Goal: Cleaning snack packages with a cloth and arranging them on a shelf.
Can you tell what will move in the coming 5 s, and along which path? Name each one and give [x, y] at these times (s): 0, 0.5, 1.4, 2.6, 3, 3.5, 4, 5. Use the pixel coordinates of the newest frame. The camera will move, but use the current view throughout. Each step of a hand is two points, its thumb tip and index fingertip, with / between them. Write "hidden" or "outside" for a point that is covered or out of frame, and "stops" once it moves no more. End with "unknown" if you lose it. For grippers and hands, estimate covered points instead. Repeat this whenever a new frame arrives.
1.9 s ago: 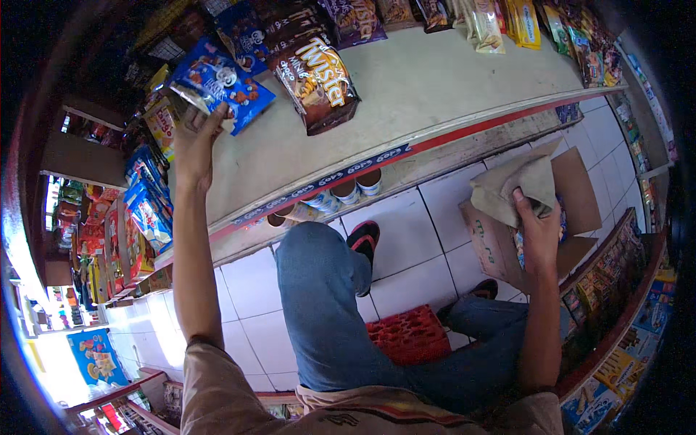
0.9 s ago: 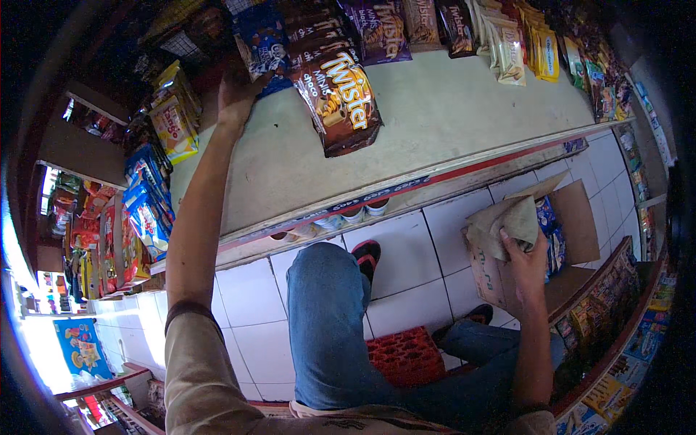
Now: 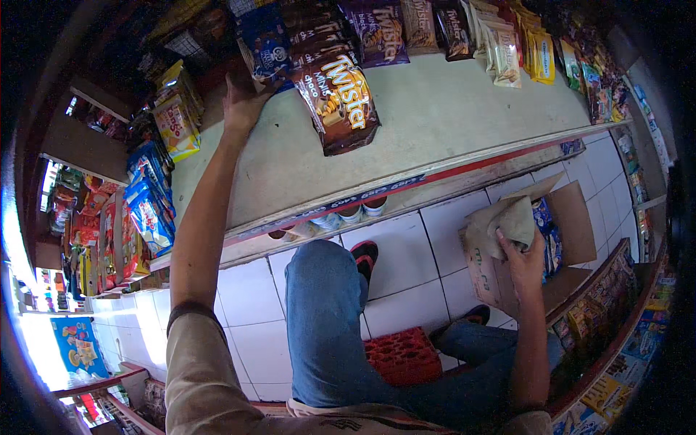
blue snack packet: hidden hidden [541, 219] [544, 198] [555, 204] [502, 202] [500, 208] [488, 205]
grey-green cleaning cloth: [502, 225] [586, 213] [628, 282] [625, 275] [606, 234] [539, 207] [542, 210] [561, 195]
left hand: [278, 85]/[248, 65] [271, 93]/[259, 82] [536, 244]/[535, 230] [536, 214]/[533, 185] [544, 207]/[544, 208] [506, 204]/[509, 202] [501, 236]/[500, 215] [494, 176]/[496, 195]
right hand: [500, 237]/[515, 213] [586, 214]/[589, 205] [637, 288]/[633, 284] [635, 281]/[631, 276] [608, 236]/[618, 231] [535, 204]/[525, 185] [527, 201]/[526, 184] [560, 193]/[563, 181]

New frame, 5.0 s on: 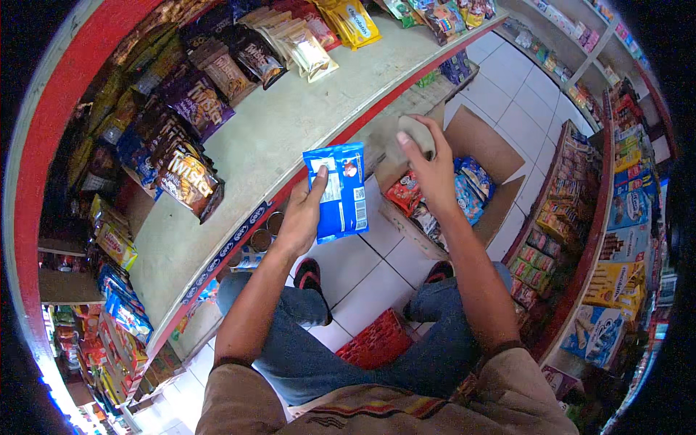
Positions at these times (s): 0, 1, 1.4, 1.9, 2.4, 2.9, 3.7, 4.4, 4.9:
blue snack packet: [337, 191] [333, 196] [336, 198] [313, 185] [342, 216] [313, 180] [310, 174] [321, 173] [343, 190]
grey-green cleaning cloth: [405, 139] [352, 166] [352, 161] [338, 207] [338, 162] [323, 215] [362, 220] [353, 193] [370, 165]
left hand: [324, 167]/[345, 177] [308, 165]/[336, 169] [309, 167]/[339, 169] [287, 155]/[309, 137] [323, 170]/[352, 170] [279, 151]/[298, 131] [267, 150]/[298, 141] [309, 163]/[319, 150] [311, 164]/[340, 162]
right hand: [397, 139]/[403, 125] [360, 193]/[348, 157] [366, 184]/[361, 162] [353, 226]/[339, 208] [350, 201]/[337, 161] [355, 247]/[318, 232] [370, 205]/[357, 182] [357, 217]/[354, 177] [371, 198]/[371, 162]

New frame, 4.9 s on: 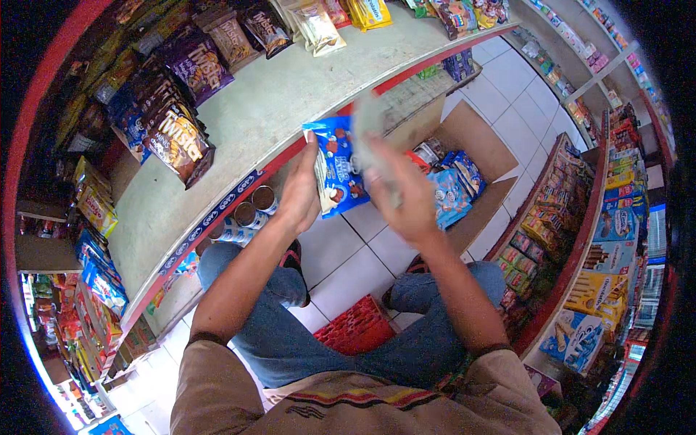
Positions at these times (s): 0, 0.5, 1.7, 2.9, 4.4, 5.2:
blue snack packet: [339, 165] [336, 187] [305, 149] [325, 162] [135, 175] [153, 129]
grey-green cleaning cloth: [372, 141] [348, 144] [355, 162] [376, 159] [297, 182] [315, 202]
left hand: [309, 135]/[338, 138] [321, 143]/[346, 143] [273, 115]/[294, 95] [285, 126]/[316, 116] [150, 200]/[142, 190] [156, 145]/[141, 147]
right hand: [369, 176]/[373, 139] [343, 194]/[344, 137] [378, 200]/[354, 160] [374, 158]/[366, 151] [297, 196]/[305, 167] [318, 213]/[321, 187]

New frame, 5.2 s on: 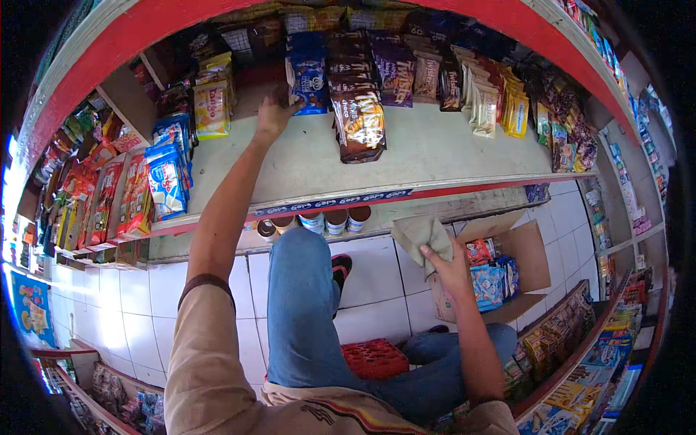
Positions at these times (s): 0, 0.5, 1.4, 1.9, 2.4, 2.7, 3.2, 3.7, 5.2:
grey-green cleaning cloth: [421, 238] [417, 243] [416, 244] [415, 246] [415, 248] [413, 250] [411, 249] [413, 250] [356, 308]
left hand: [304, 102]/[285, 92] [305, 106]/[285, 84] [311, 109]/[271, 89] [311, 109]/[278, 93] [313, 106]/[275, 90] [313, 107]/[275, 90] [313, 111]/[276, 90] [311, 111]/[277, 93] [501, 273]/[498, 265]
right hand: [422, 248]/[429, 230] [415, 253]/[421, 236] [414, 257]/[421, 239] [413, 260]/[420, 242] [412, 260]/[420, 245] [410, 262]/[418, 246] [408, 263]/[417, 246] [410, 264]/[417, 247] [332, 304]/[335, 297]

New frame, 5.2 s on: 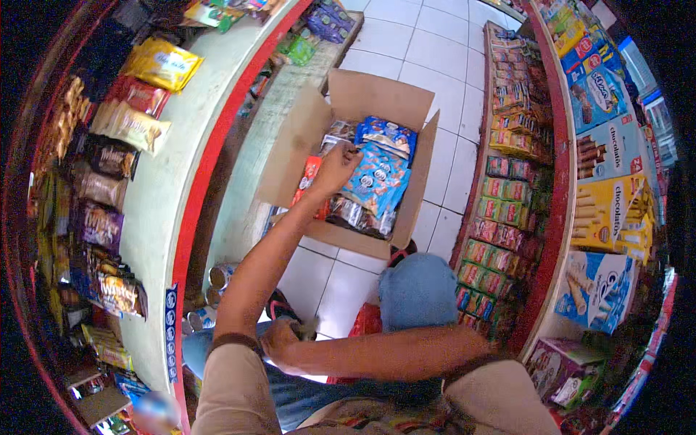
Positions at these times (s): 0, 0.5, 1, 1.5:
blue snack packet: [386, 136] [381, 134] [218, 183] [194, 257]
grey-green cleaning cloth: [299, 330] [296, 310] [226, 248] [232, 234]
left hand: [358, 154]/[350, 147] [359, 125]/[350, 127] [186, 192]/[189, 192] [156, 250]/[164, 245]
right hand: [277, 353]/[277, 343] [297, 337]/[295, 328] [251, 291]/[249, 274] [210, 252]/[240, 204]

